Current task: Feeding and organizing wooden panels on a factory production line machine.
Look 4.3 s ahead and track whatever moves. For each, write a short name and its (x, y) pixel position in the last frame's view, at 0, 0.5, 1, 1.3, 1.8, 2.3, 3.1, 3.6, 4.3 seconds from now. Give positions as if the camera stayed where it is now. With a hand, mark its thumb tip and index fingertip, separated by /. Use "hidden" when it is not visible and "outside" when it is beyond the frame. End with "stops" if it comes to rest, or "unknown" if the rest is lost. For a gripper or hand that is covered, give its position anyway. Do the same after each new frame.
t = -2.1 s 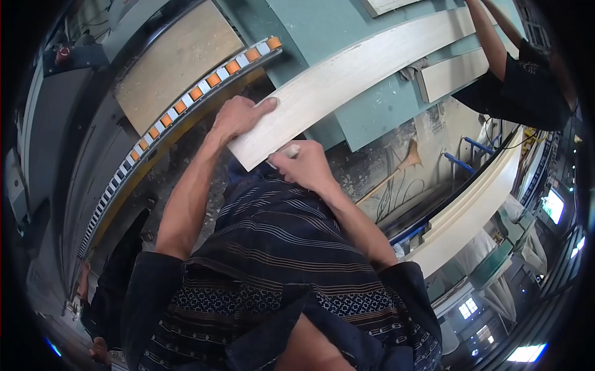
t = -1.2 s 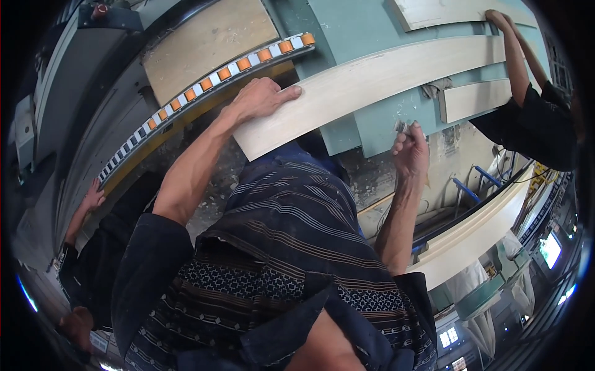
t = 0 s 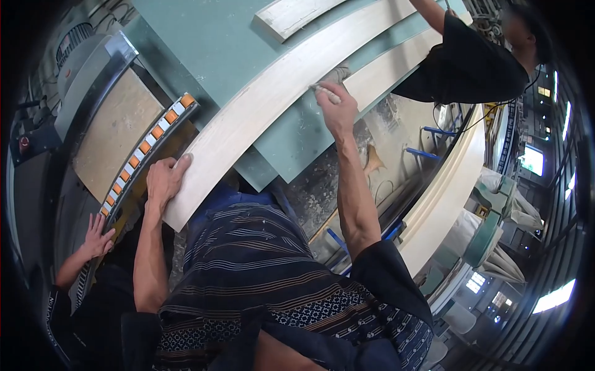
long pale wooden panel: (296, 71) (289, 76) (290, 73) (292, 73) (290, 74) (291, 73) (292, 71) (288, 81) (290, 67)

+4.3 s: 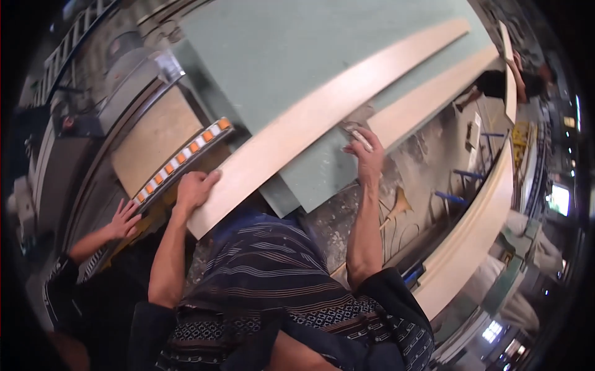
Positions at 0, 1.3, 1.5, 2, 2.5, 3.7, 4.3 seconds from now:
small metal hand scraper: (359, 138) (356, 121) (355, 121) (349, 125) (346, 126) (354, 126) (356, 132)
right hand: (355, 140)/(358, 129) (359, 121)/(359, 131) (358, 123)/(359, 131) (353, 126)/(354, 135) (349, 125)/(351, 136) (352, 124)/(355, 117) (349, 131)/(354, 125)

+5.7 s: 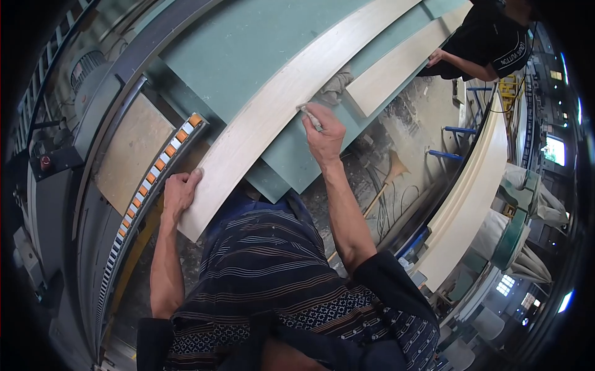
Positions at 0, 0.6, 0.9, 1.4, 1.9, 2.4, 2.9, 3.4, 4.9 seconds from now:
small metal hand scraper: (310, 116) (312, 119) (317, 116) (316, 106) (328, 102) (333, 96) (335, 93) (337, 92) (320, 107)
long pale wooden panel: (289, 87) (290, 87) (291, 85) (290, 85) (288, 86) (292, 83) (295, 80) stops
left hand: (200, 171)/(193, 184) (200, 171)/(192, 186) (199, 171)/(192, 184) (198, 171)/(191, 185) (198, 171)/(190, 186) (197, 171)/(189, 185) (203, 175)/(189, 167) (245, 187)/(205, 143) (247, 182)/(209, 136)
right hand: (306, 119)/(309, 109) (309, 121)/(310, 110) (314, 119)/(315, 107) (317, 113)/(318, 100) (325, 105)/(326, 93) (331, 101)/(331, 89) (334, 97)/(334, 85) (334, 91)/(334, 85) (319, 109)/(319, 100)

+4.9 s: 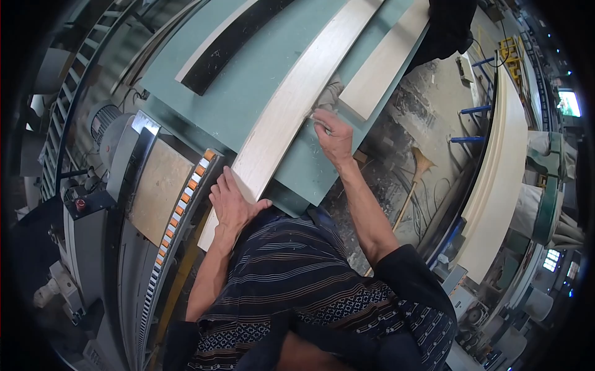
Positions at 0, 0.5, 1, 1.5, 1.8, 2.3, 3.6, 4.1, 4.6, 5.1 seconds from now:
small metal hand scraper: (319, 122) (328, 103) (310, 94) (289, 127) (277, 176) (318, 121) (312, 133) (340, 135) (364, 71) (347, 62)
long pale wooden panel: (294, 100) (292, 100) (284, 109) (280, 114) (282, 111) (285, 110) (294, 91) (291, 91) (287, 97) (289, 90)
left hand: (267, 203)/(225, 168) (257, 203)/(225, 172) (258, 203)/(225, 173) (258, 202)/(225, 173) (260, 204)/(223, 172) (263, 198)/(226, 163) (258, 197)/(228, 166) (214, 273)/(185, 248) (213, 280)/(177, 253) (241, 214)/(207, 181)
right hand: (318, 124)/(316, 115) (328, 105)/(328, 99) (312, 93)/(311, 86) (291, 128)/(291, 123) (280, 173)/(280, 171) (317, 126)/(319, 115) (318, 137)/(314, 128) (349, 136)/(343, 134) (368, 73)/(365, 72) (349, 67)/(347, 59)

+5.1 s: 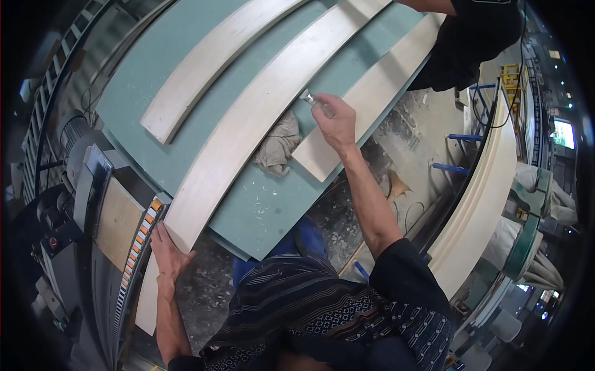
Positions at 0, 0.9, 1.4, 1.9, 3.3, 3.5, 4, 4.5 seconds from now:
small metal hand scraper: (315, 102) (302, 101) (313, 94) (317, 86) (325, 77) (320, 81) (303, 84) (311, 89)
right hand: (316, 108)/(316, 97) (305, 107)/(304, 95) (315, 100)/(315, 88) (319, 92)/(319, 81) (329, 81)/(328, 70) (322, 86)/(321, 75) (310, 83)/(304, 80) (317, 93)/(316, 82)

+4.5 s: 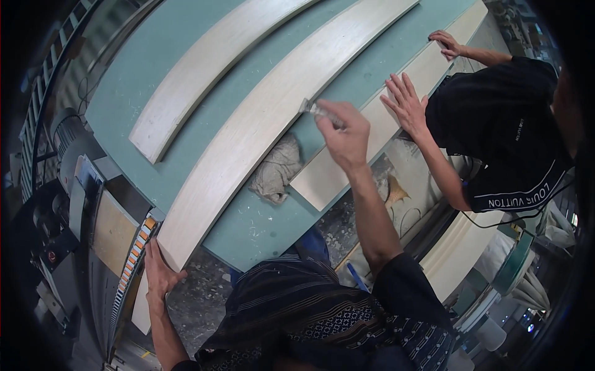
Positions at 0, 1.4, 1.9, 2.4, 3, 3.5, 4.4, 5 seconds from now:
small metal hand scraper: (316, 110) (294, 150) (328, 108) (294, 129) (325, 105) (323, 104) (338, 95) (344, 88)
right hand: (322, 116)/(322, 102) (300, 152)/(297, 139) (329, 114)/(330, 102) (305, 130)/(299, 119) (327, 113)/(325, 101) (329, 109)/(327, 97) (335, 101)/(335, 89) (343, 94)/(343, 82)

